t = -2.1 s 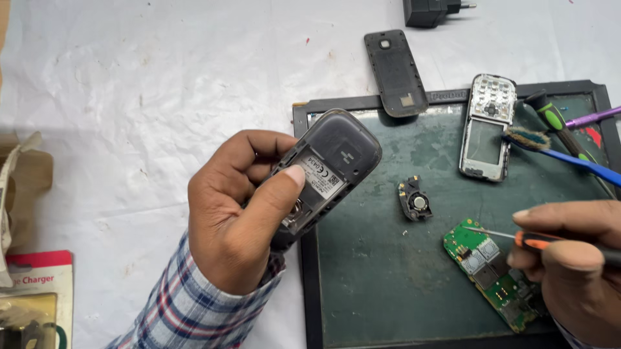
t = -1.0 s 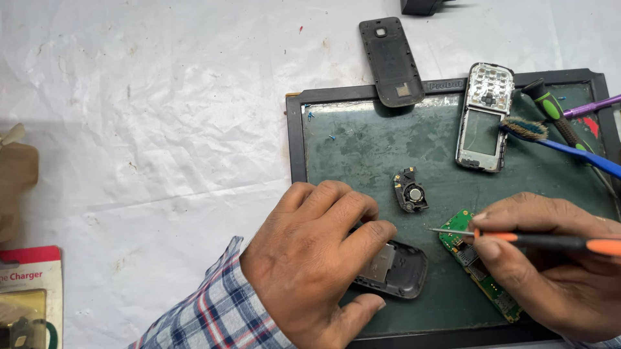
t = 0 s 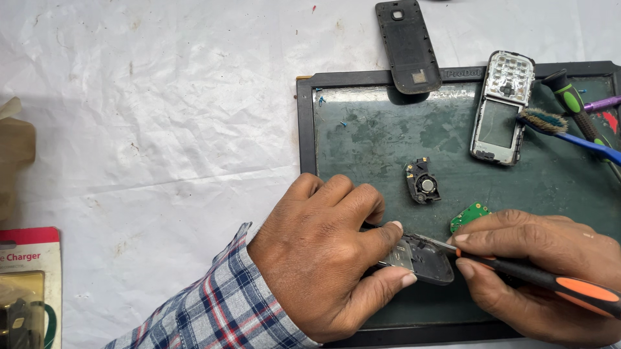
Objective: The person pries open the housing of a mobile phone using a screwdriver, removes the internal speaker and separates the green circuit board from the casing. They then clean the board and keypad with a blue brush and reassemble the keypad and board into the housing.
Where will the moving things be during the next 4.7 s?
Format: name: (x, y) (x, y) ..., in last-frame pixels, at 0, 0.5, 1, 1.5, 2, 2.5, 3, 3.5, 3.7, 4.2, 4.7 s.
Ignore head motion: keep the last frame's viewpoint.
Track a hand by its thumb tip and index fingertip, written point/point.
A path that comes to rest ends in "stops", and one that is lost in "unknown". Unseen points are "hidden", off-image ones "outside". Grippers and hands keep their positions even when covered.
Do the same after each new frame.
dark grey phone housing: (400, 256) (400, 256) (401, 256) (400, 256) (393, 259) (409, 264) stops
orange and black screwdriver: (519, 270) (514, 274) (525, 273) (534, 269) (542, 273) (532, 292) (523, 286) (517, 283) (508, 283) (510, 279) (502, 281)
left hand: (408, 290)/(391, 240) (407, 288)/(390, 238) (404, 289)/(391, 239) (404, 290)/(393, 240) (387, 293)/(402, 235) (388, 276)/(400, 253) (389, 279)/(401, 253) stops
right hand: (465, 269)/(461, 239) (461, 269)/(461, 244) (466, 269)/(466, 246) (479, 260)/(482, 240) (493, 267)/(492, 253) (477, 297)/(477, 282) (470, 292)/(473, 280) (465, 294)/(465, 277) (464, 295)/(464, 274) (466, 290)/(462, 272) (460, 289)/(459, 272)

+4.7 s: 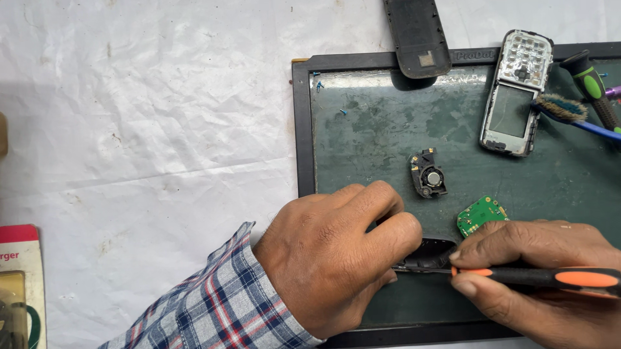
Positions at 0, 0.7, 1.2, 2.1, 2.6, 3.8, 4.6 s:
orange and black screwdriver: (507, 275) (503, 281) (504, 280) (508, 282) (521, 284) stops
left hand: (390, 277)/(401, 246) (388, 276)/(403, 246) (368, 273)/(399, 246) (368, 270)/(400, 246) (370, 271)/(400, 248) stops
right hand: (463, 284)/(462, 266) (457, 295)/(458, 268) (457, 299)/(454, 266) (462, 292)/(460, 270) (467, 287)/(472, 277) stops

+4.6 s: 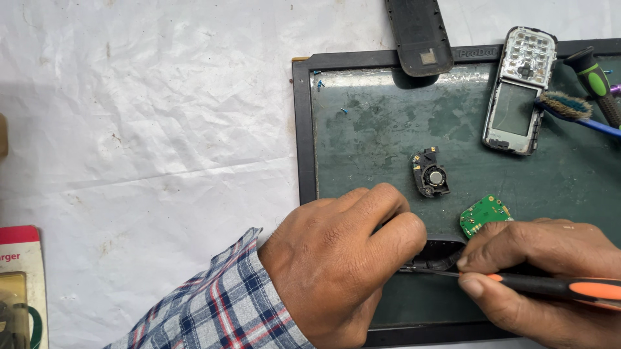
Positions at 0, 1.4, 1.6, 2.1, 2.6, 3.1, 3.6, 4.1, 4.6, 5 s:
dark grey phone housing: (420, 258) (388, 249) (380, 245) (378, 226) (381, 241) (387, 246) (386, 247) (392, 248) stops
orange and black screwdriver: (521, 283) (575, 222) (569, 220) (575, 201) (565, 219) (522, 263) (511, 268) (492, 305) (445, 285) (466, 291)
left hand: (373, 275)/(404, 247) (371, 268)/(399, 226) (381, 285)/(401, 212) (370, 263)/(381, 189) (386, 289)/(412, 189) (369, 294)/(372, 222) (377, 288)/(371, 230) (385, 289)/(365, 239) (388, 288)/(363, 243) (391, 287)/(364, 240)
right hand: (468, 286)/(472, 273) (553, 211)/(544, 205) (538, 218)/(533, 192) (550, 210)/(552, 183) (534, 222)/(538, 201) (481, 261)/(483, 235) (464, 269)/(456, 236) (446, 281)/(453, 266) (431, 304)/(438, 283) (441, 280)/(450, 271)

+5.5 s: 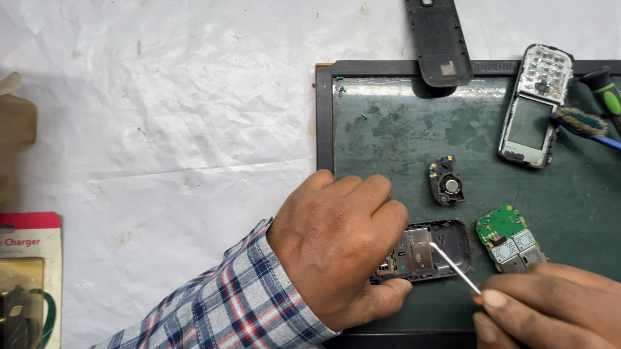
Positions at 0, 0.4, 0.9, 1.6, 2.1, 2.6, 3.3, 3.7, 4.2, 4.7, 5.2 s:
dark grey phone housing: (406, 254) (406, 250) (407, 246) (406, 238) (406, 236) (407, 235) (407, 235) (407, 236) (406, 236) (406, 235) (436, 197)
orange and black screwdriver: (485, 305) (508, 324) (502, 317) (470, 308) (489, 311) (477, 310) (506, 306) (496, 295) (492, 295) (499, 291) (590, 270)
small black speaker module: (446, 182) (446, 182) (446, 182) (447, 170) (448, 164) stops
left hand: (399, 295)/(376, 246) (401, 291)/(373, 244) (404, 288)/(373, 240) (407, 280)/(375, 230) (407, 280)/(372, 231) (408, 280)/(372, 232) (409, 278)/(374, 229) (409, 279)/(374, 230) (407, 278)/(373, 230) (407, 279)/(375, 230) (410, 216)/(417, 212)
right hand: (454, 301)/(470, 280) (468, 302)/(468, 288) (460, 291)/(477, 276) (437, 294)/(446, 276) (448, 289)/(458, 269) (439, 289)/(445, 270) (456, 281)/(472, 257) (451, 275)/(457, 254) (449, 275)/(449, 255) (456, 286)/(463, 252) (557, 255)/(584, 231)

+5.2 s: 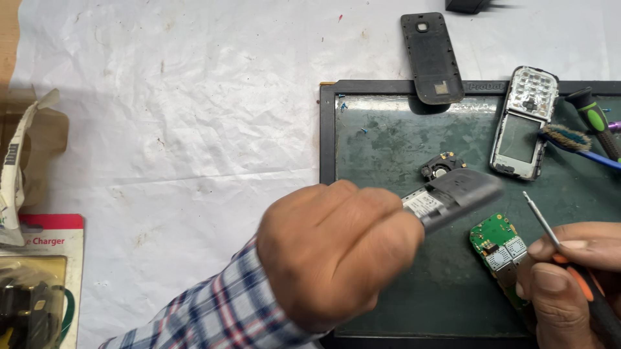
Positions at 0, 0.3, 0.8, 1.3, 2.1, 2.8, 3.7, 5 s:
dark grey phone housing: (427, 206) (405, 215) (405, 252) (409, 255) (409, 255) (411, 253) (447, 229) (444, 228)
orange and black screwdriver: (584, 281) (585, 279) (554, 292) (497, 314) (499, 309) (505, 294) (566, 242) (572, 234)
left hand: (404, 223)/(409, 218) (403, 244)/(400, 187) (379, 279)/(408, 213) (385, 284)/(403, 222) (391, 286)/(398, 226) (389, 285)/(400, 211) (406, 214)/(402, 225) (386, 237)/(403, 219)
right hand: (552, 266)/(578, 243) (555, 271)/(576, 241) (507, 267)/(536, 248) (452, 300)/(459, 275) (450, 296)/(458, 273) (462, 285)/(457, 254) (509, 240)/(519, 195) (519, 233)/(527, 201)

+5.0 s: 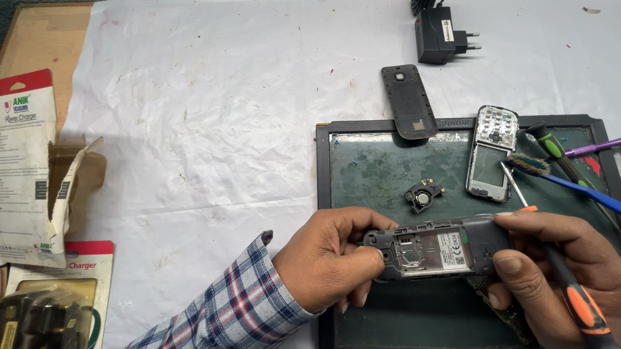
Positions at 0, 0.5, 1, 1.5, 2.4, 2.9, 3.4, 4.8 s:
dark grey phone housing: (435, 250) (432, 254) (431, 253) (429, 249) (427, 278) (412, 258) (403, 263) (374, 213)
orange and black screwdriver: (553, 252) (548, 256) (543, 258) (536, 251) (525, 256) (568, 204) (502, 330) (497, 234)
left hand: (380, 259)/(397, 243) (385, 262)/(394, 257) (393, 261)/(395, 256) (391, 253)/(395, 250) (417, 276)/(394, 283) (399, 246)/(395, 254) (398, 251)/(393, 246) (352, 206)/(366, 188)
right hand: (506, 253)/(510, 223) (501, 259)/(505, 229) (498, 260)/(499, 231) (491, 255)/(485, 220) (491, 266)/(481, 238) (578, 217)/(549, 175) (467, 324)/(459, 309) (535, 201)/(550, 187)

